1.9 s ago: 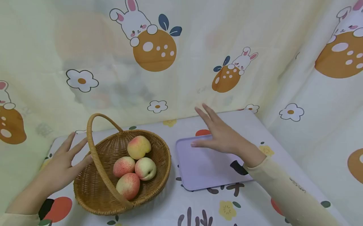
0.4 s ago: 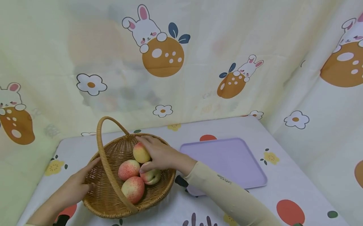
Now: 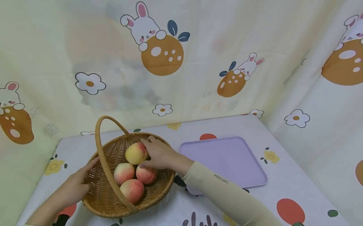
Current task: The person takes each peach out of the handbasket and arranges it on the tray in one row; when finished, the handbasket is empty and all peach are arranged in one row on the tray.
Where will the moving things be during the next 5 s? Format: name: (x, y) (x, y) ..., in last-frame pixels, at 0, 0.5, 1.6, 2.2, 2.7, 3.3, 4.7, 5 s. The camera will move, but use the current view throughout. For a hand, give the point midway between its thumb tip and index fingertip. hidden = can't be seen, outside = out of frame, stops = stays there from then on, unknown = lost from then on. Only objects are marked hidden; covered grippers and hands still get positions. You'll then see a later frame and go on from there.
pale green and pink peach: (147, 174) (147, 174) (147, 172) (147, 165) (166, 145) (191, 150) (191, 160) (191, 159)
yellow peach with red blush: (136, 153) (136, 154) (146, 168) stops
right hand: (147, 151) (146, 152) (154, 166) (155, 164) (172, 144) (195, 148) (197, 156) (192, 141)

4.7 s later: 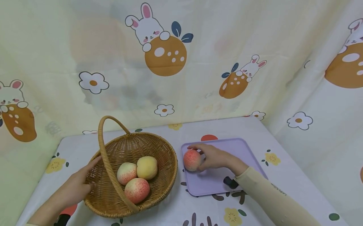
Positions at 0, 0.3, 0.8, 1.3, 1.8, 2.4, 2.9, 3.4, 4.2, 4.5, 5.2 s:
yellow peach with red blush: (147, 168) (147, 168) (147, 168) (147, 168) (146, 168) (145, 161) (173, 141) (200, 146) (213, 159) stops
right hand: (198, 157) (193, 141) (170, 137) (149, 152) (150, 164) (151, 162) (179, 140) (202, 145) (215, 156) (214, 157) (189, 143)

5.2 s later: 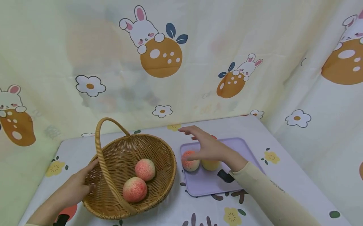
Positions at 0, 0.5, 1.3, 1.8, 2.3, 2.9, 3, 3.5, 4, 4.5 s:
pink speckled peach: (145, 169) (145, 169) (146, 173) (148, 175) (149, 160) (188, 145) (194, 145) (223, 143) (231, 153) (228, 157)
right hand: (187, 143) (150, 156) (152, 174) (153, 175) (155, 159) (192, 142) (199, 142) (225, 141) (233, 152) (229, 156)

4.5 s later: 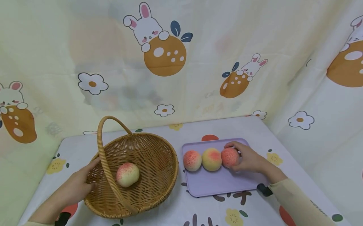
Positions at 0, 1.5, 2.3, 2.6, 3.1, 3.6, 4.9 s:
red and cream peach: (128, 175) (128, 175) (128, 175) (129, 181) (135, 186) (139, 187) (199, 147)
right hand: (231, 157) (144, 160) (138, 178) (138, 181) (142, 185) (145, 185) (202, 145)

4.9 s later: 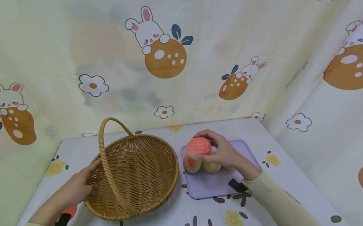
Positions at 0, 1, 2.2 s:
red and cream peach: (199, 148) (249, 148) (249, 157)
right hand: (203, 146) (249, 142) (250, 155)

